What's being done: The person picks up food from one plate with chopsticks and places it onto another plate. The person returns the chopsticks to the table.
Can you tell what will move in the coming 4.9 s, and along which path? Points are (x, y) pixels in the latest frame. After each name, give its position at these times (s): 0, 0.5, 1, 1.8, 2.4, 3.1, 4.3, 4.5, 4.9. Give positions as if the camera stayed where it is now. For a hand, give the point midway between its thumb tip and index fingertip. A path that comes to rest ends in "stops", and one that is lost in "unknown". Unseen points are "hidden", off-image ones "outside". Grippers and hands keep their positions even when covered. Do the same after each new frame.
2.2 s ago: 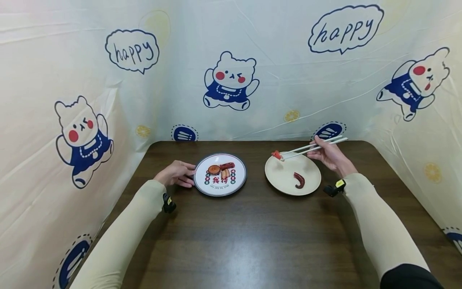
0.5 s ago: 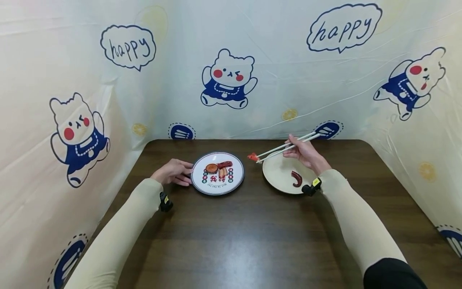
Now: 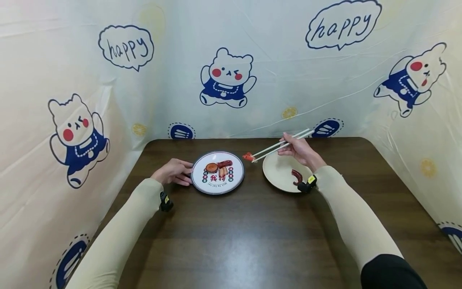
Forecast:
pale green chopsticks: (282, 145) (277, 145) (270, 145) (264, 147) (261, 147) stops
orange-pink shrimp piece: (249, 157) (244, 158) (237, 159) (234, 167) (232, 170) stops
right hand: (276, 137) (270, 136) (263, 138) (254, 141) (250, 142) (247, 143) stops

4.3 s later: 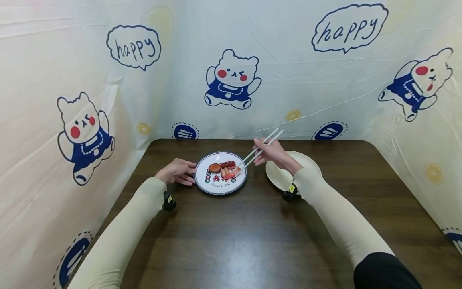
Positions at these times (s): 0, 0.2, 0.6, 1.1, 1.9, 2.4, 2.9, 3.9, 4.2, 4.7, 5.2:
pale green chopsticks: (261, 149) (261, 150) (262, 150) (263, 150) (268, 150) (274, 151) (279, 151) (296, 152) (301, 153) (316, 155) (331, 158)
right hand: (247, 144) (248, 145) (249, 145) (251, 145) (257, 144) (264, 144) (271, 143) (290, 144) (296, 144) (310, 147) (323, 151)

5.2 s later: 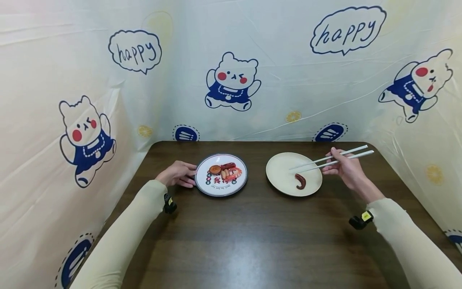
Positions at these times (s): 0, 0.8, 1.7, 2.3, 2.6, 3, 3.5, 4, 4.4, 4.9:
pale green chopsticks: (331, 160) (338, 164) (324, 162) (327, 160) (319, 157) (317, 152) (312, 150) (311, 148) (314, 149) (315, 152)
dark red octopus tentacle: (302, 181) (302, 181) (294, 178) (293, 176) (287, 173) (286, 171) (286, 171) (282, 169) stops
right hand: (323, 153) (329, 157) (314, 155) (317, 154) (309, 149) (308, 145) (303, 142) (301, 142) (303, 144) (307, 145)

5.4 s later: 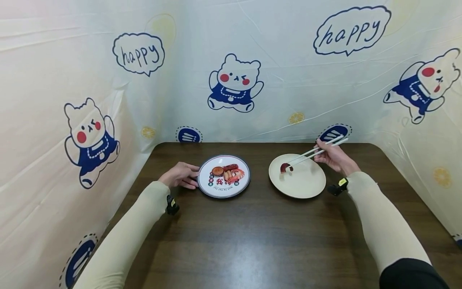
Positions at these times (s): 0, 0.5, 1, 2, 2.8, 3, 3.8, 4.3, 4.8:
pale green chopsticks: (318, 151) (315, 150) (313, 150) (309, 153) (306, 153) (305, 153) (291, 151) (284, 151) (277, 151)
dark red octopus tentacle: (285, 166) (282, 165) (280, 165) (276, 167) (273, 167) (271, 166) (259, 164) (252, 166) (245, 166)
right hand: (311, 144) (308, 144) (305, 144) (301, 146) (298, 147) (297, 147) (286, 143) (280, 143) (272, 143)

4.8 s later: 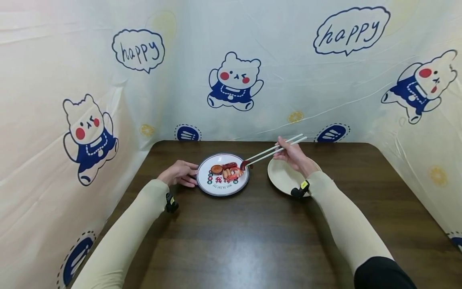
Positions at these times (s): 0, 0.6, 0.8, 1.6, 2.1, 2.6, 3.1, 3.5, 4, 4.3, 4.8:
pale green chopsticks: (276, 149) (268, 151) (263, 152) (252, 157) (247, 158) (243, 161) (244, 160) (245, 160) (245, 159) (245, 158) (253, 156)
dark red octopus tentacle: (244, 165) (235, 167) (231, 168) (221, 172) (216, 175) stops
right hand: (271, 141) (261, 143) (257, 144) (246, 146) (240, 149) (237, 151) (237, 151) (238, 152) (237, 151) (238, 150) (245, 148)

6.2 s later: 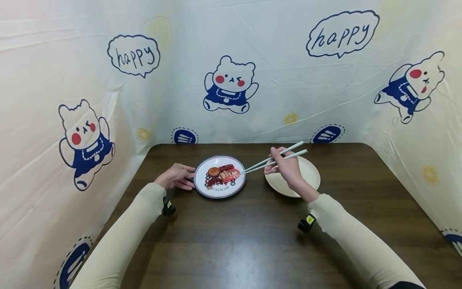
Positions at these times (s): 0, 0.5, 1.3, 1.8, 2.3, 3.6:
pale green chopsticks: (274, 159) (274, 166) (262, 192) (260, 197) (258, 201) (257, 204)
right hand: (264, 153) (259, 164) (247, 193) (251, 202) stops

